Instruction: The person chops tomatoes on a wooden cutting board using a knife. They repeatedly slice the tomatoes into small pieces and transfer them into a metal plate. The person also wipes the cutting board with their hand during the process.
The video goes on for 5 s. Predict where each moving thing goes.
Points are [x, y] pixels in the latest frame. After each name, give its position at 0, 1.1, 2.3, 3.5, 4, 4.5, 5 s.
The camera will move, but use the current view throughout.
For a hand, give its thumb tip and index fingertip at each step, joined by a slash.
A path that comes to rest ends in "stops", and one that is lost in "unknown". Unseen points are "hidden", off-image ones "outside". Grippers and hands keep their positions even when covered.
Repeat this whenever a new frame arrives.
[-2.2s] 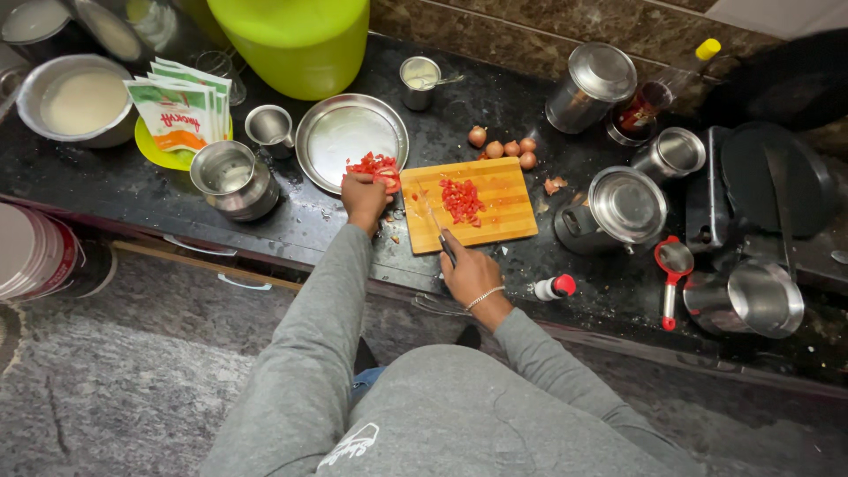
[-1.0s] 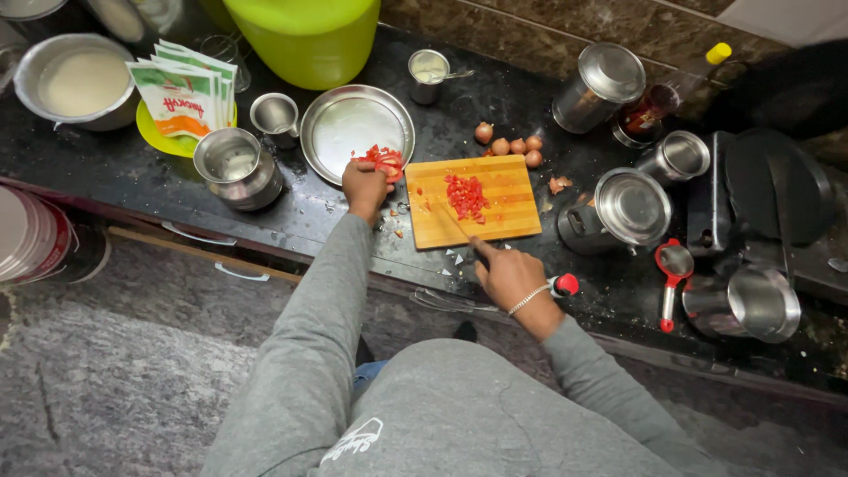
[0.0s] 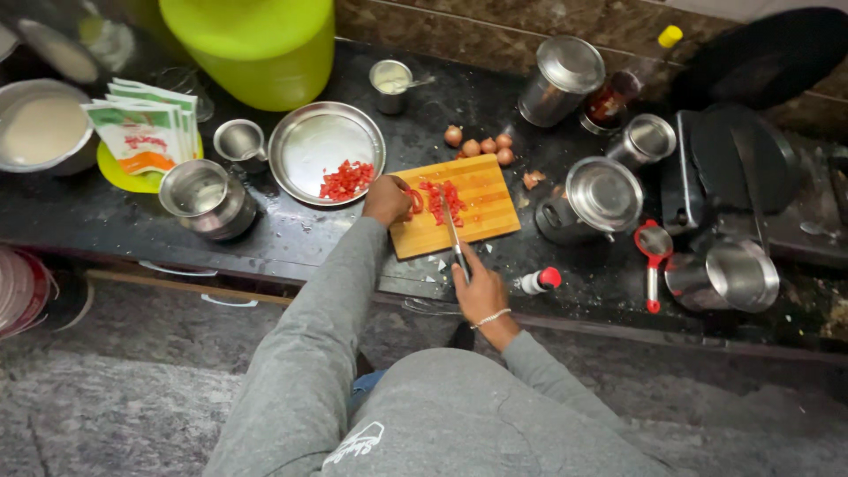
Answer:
kitchen knife: [453, 236] [412, 203] [415, 211] [427, 223] [407, 210] [411, 220] [417, 219]
left hand: [406, 206]/[406, 194] [410, 192]/[400, 189] [400, 197]/[392, 192] [396, 195]/[394, 194] [396, 195]/[394, 193] [396, 195]/[392, 196] [388, 200]/[386, 195]
right hand: [455, 269]/[462, 242] [418, 233]/[415, 203] [419, 245]/[419, 214] [434, 262]/[436, 230] [413, 240]/[410, 215] [417, 256]/[417, 226] [422, 251]/[424, 223]

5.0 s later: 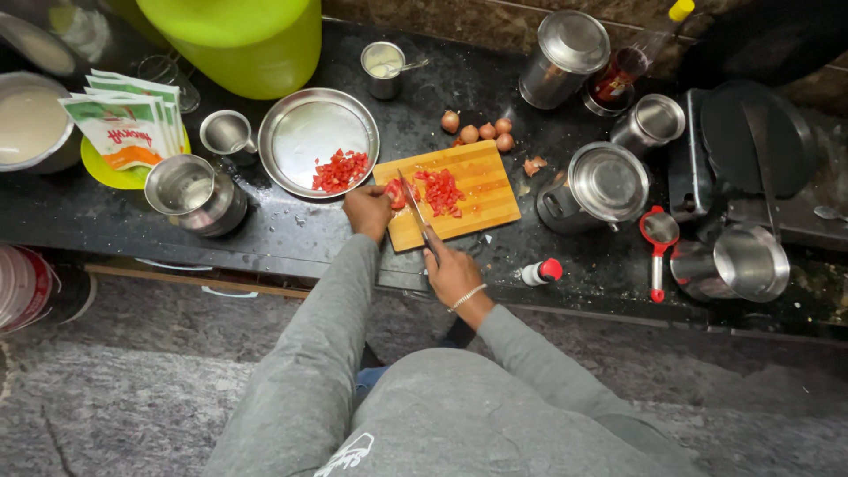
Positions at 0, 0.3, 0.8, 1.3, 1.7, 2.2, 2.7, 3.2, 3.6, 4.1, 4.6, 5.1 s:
kitchen knife: [419, 219] [409, 207] [403, 205] [416, 221] [406, 213] [395, 196] [410, 233] [422, 217] [429, 221] [408, 199] [425, 221] [406, 201]
right hand: [425, 252]/[426, 222] [416, 242]/[417, 211] [405, 231]/[405, 203] [429, 262]/[429, 231] [414, 248]/[415, 216] [400, 226]/[401, 199] [429, 276]/[420, 239] [430, 250]/[431, 222] [436, 255]/[436, 226] [416, 231]/[413, 203] [431, 258]/[430, 228] [411, 233]/[412, 207]

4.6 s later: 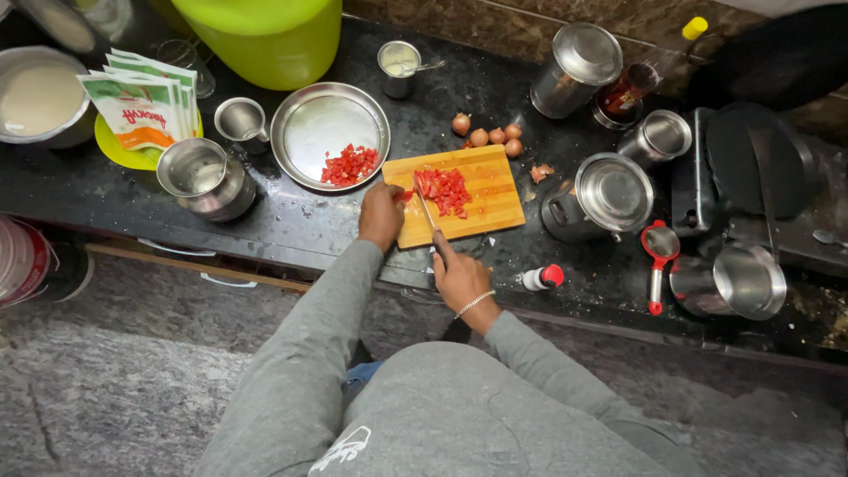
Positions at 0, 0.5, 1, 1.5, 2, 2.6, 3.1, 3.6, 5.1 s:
kitchen knife: [431, 221] [413, 200] [424, 216] [415, 215] [416, 216] [426, 239] [410, 216] [442, 230] [225, 214]
left hand: [400, 202]/[401, 192] [400, 201]/[401, 193] [398, 202]/[396, 195] [398, 201]/[396, 195] [397, 205]/[395, 196] [395, 200]/[399, 192] [398, 204]/[396, 198] [410, 195]/[405, 187] [256, 207]/[252, 211]
right hand: [434, 258]/[436, 228] [416, 232]/[419, 206] [431, 256]/[433, 223] [418, 244]/[419, 216] [423, 252]/[423, 224] [438, 279]/[436, 249] [418, 251]/[417, 225] [451, 273]/[451, 242] [742, 273]/[754, 274]

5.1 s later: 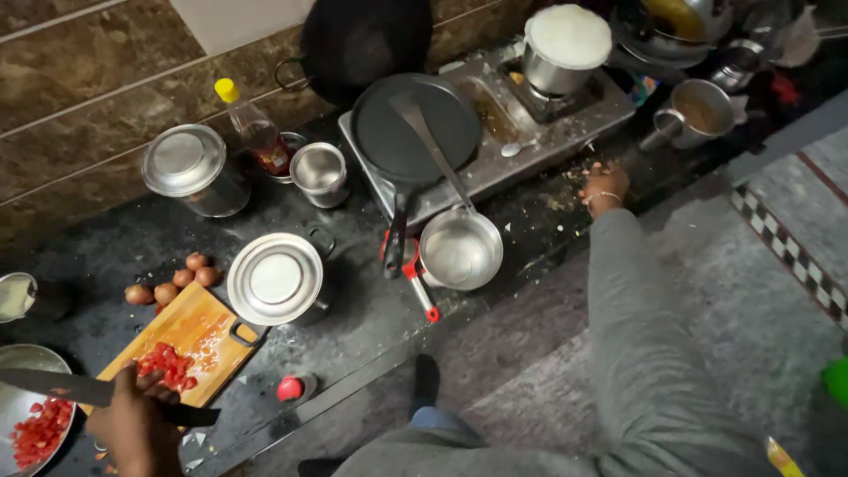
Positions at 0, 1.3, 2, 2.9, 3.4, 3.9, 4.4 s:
kitchen knife: [99, 394] [147, 371] [331, 221] [293, 260] [279, 273] [275, 268] [282, 265]
red tomato chunk: hidden hidden [296, 240] [287, 255] [268, 267] [273, 260] [274, 262]
left hand: [131, 366]/[131, 371] [157, 359]/[155, 345] [287, 250]/[282, 247] [285, 259]/[280, 257] [263, 272]/[263, 268] stops
right hand: [593, 154]/[603, 148] [328, 304]/[335, 305] [352, 252]/[355, 226] [324, 288]/[309, 262] [301, 295]/[283, 269] [307, 294]/[292, 268] [312, 292]/[296, 265]

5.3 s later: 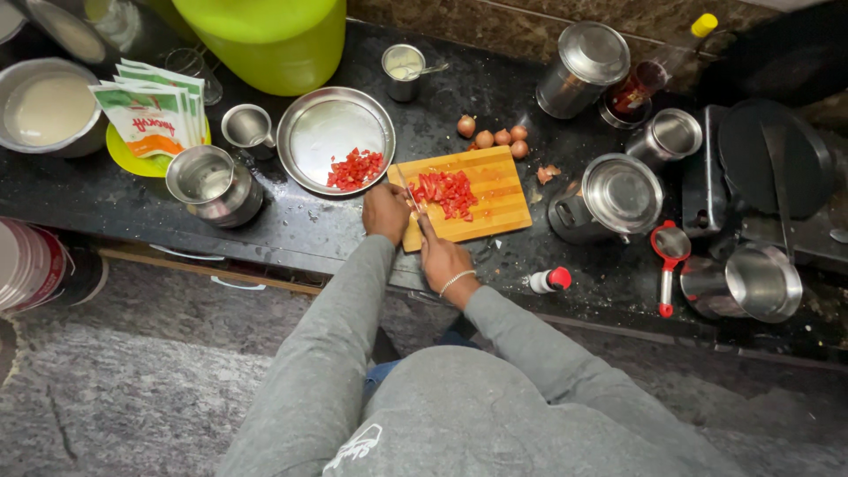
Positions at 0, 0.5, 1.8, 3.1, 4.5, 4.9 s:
kitchen knife: [415, 203] [470, 218] [413, 218] [454, 206] [438, 231] [429, 207]
red tomato slice: hidden hidden [382, 158] [435, 199] [413, 197] [415, 198]
left hand: [401, 194]/[402, 194] [421, 197]/[416, 189] [376, 165]/[377, 158] [431, 204]/[427, 194] [406, 198]/[407, 193] [408, 201]/[409, 196]
right hand: [423, 241]/[424, 212] [478, 263]/[482, 232] [428, 257]/[429, 229] [460, 244]/[465, 214] [448, 269]/[446, 238] [441, 245]/[440, 216]

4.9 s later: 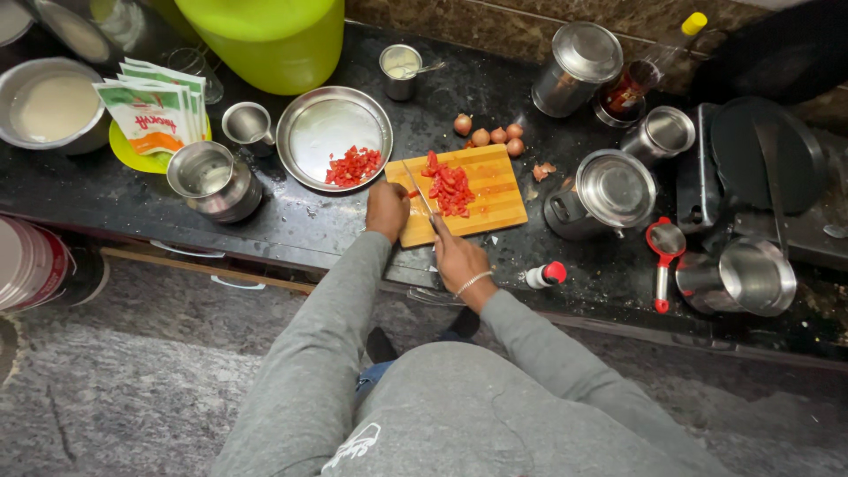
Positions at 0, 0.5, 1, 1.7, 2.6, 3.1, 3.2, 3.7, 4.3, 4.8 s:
kitchen knife: [425, 203] [434, 226] [416, 202] [422, 206] [432, 205] [423, 206] [426, 209] [481, 225] [473, 225] [461, 235]
red tomato slice: [412, 195] [409, 194] [407, 194] [411, 198] [412, 195] [417, 199] [417, 199] [437, 197] hidden hidden
left hand: [405, 197]/[406, 192] [403, 196]/[403, 191] [402, 195]/[404, 191] [406, 199]/[406, 194] [410, 199]/[411, 193] [417, 196]/[413, 195] [417, 196]/[413, 196] [426, 184]/[425, 182] [440, 159]/[434, 160] [447, 153]/[450, 158]
right hand: [437, 240]/[437, 212] [449, 263]/[445, 233] [429, 237]/[426, 210] [436, 246]/[435, 218] [441, 245]/[444, 215] [437, 245]/[436, 216] [438, 250]/[438, 222] [487, 272]/[491, 239] [486, 274]/[489, 244] [477, 276]/[475, 244]

